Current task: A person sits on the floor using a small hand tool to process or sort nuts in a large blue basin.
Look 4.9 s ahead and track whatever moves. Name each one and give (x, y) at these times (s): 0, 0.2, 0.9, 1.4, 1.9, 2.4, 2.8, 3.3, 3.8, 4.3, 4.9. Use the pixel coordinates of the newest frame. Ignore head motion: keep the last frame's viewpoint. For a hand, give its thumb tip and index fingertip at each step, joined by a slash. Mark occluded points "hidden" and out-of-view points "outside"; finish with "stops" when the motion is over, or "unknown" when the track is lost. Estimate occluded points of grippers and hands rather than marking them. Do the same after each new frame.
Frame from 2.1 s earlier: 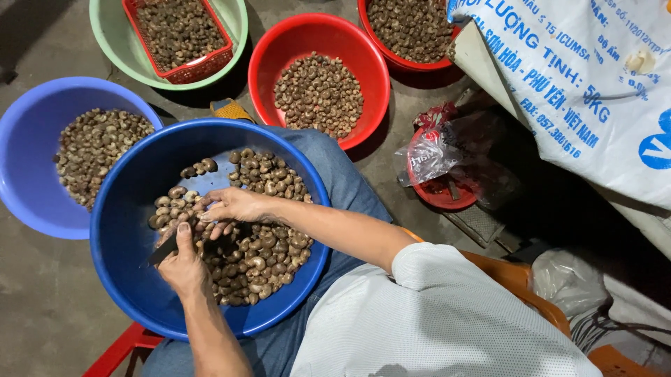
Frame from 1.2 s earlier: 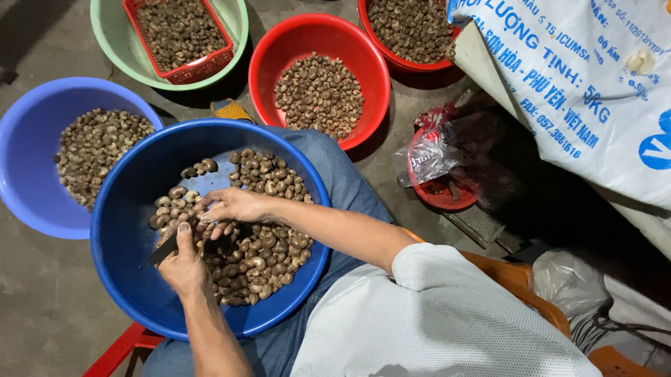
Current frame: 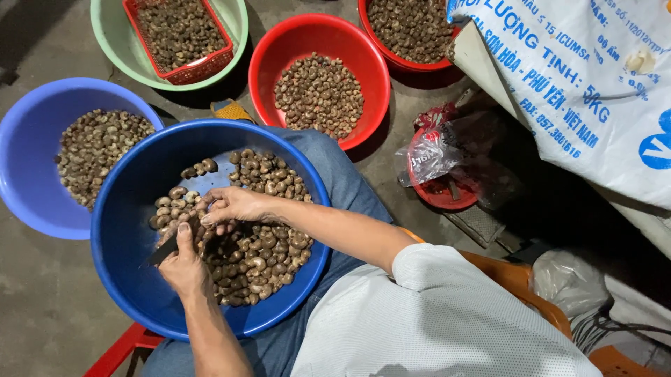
small dark-handled knife: (170, 245) (169, 246) (184, 243) (171, 245) (173, 244) (171, 246) (171, 245) (175, 245) (175, 243) (170, 246) (162, 249)
brown cashew nut: (202, 216) (202, 216) (213, 214) (220, 170) hidden hidden hidden hidden hidden hidden hidden
brown cashew nut: hidden hidden hidden hidden hidden hidden hidden (199, 213) (197, 211) (193, 216) (224, 163)
left hand: (181, 227)/(185, 230) (180, 228)/(182, 230) (199, 221)/(199, 224) (181, 224)/(183, 224) (186, 223)/(188, 224) (179, 220)/(183, 220) (179, 223)/(182, 222) (183, 221)/(186, 223) (187, 223)/(191, 229) (179, 224)/(184, 225) (174, 226)/(171, 226)
right hand: (205, 220)/(201, 208) (205, 220)/(202, 208) (216, 219)/(208, 207) (221, 182)/(214, 170) (255, 127)/(250, 108) (218, 228)/(220, 226) (222, 227)/(221, 226) (206, 213)/(199, 204) (206, 214)/(197, 205) (199, 215)/(189, 210) (228, 175)/(219, 158)

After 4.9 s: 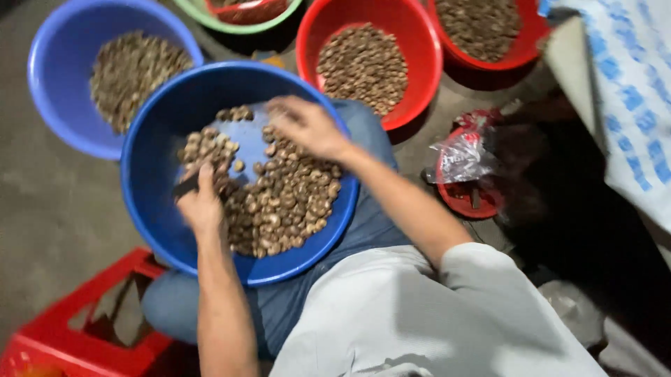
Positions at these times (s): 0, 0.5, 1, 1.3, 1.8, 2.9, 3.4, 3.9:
small dark-handled knife: (191, 183) (177, 173) (192, 183) (194, 180) (195, 184) (200, 178) stops
left hand: (207, 163)/(204, 163) (191, 160)/(205, 163) (206, 157)/(207, 155) (208, 157)/(207, 160) (212, 163)/(210, 162) (215, 160)/(215, 162) (221, 163)/(221, 164) (220, 163)/(223, 164)
right hand: (276, 126)/(270, 106) (262, 121)/(252, 106) (245, 151)/(240, 146) (237, 155)/(234, 149) (236, 160)/(233, 144) unknown

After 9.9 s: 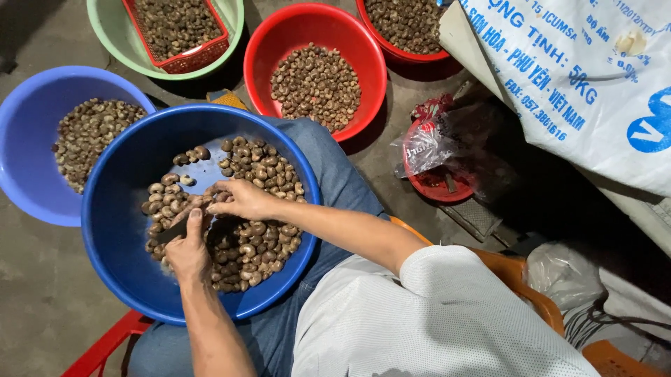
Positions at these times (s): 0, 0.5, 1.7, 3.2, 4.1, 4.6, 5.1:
brown cashew nut: hidden hidden hidden hidden (215, 207) (206, 201) (203, 200)
left hand: (195, 207)/(192, 207) (199, 207)/(197, 206) (192, 208)/(192, 206) (178, 206)/(185, 208) (186, 199)/(196, 204) (192, 205)/(191, 205) (188, 207)/(187, 206)
right hand: (211, 210)/(208, 194) (214, 212)/(216, 203) (214, 202)/(202, 190) (229, 210)/(222, 205) (221, 208)/(223, 202) (211, 201)/(209, 195) (208, 200)/(204, 196)

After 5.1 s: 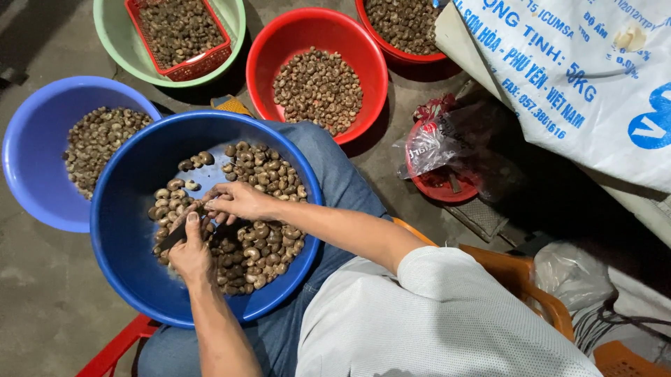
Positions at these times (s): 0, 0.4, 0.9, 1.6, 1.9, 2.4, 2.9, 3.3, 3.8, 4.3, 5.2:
right hand: (210, 204)/(206, 201) (211, 213)/(207, 201) (211, 211)/(209, 199) (212, 214)/(209, 201) (214, 213)/(211, 200) (219, 214)/(215, 200) (220, 216)/(215, 198) (219, 213)/(218, 208) (219, 205)/(216, 210) (216, 204)/(211, 200) (216, 208)/(213, 201)

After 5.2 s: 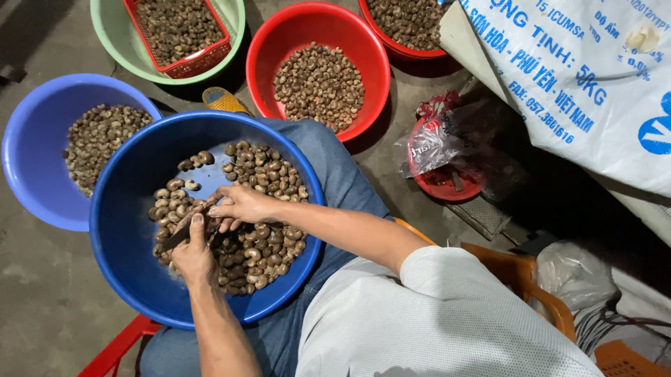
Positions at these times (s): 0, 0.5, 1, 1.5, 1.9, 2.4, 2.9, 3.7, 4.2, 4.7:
small dark-handled knife: (181, 234) (170, 238) (148, 235) (163, 228) (161, 232) (165, 233) (158, 234) (164, 233) stops
brown cashew nut: (210, 210) (240, 110) hidden hidden hidden hidden hidden hidden hidden hidden
left hand: (193, 216)/(193, 216) (183, 216)/(186, 213) (167, 216)/(165, 210) (173, 210)/(177, 207) (170, 211)/(177, 209) (173, 210)/(179, 210) (168, 213)/(175, 214) (177, 211)/(179, 210) stops
right hand: (214, 208)/(212, 201) (235, 121)/(231, 102) (219, 201)/(206, 186) (212, 221)/(213, 218) (192, 202)/(196, 198) (196, 202)/(194, 198) (194, 204)/(187, 199) (197, 209)/(189, 199) stops

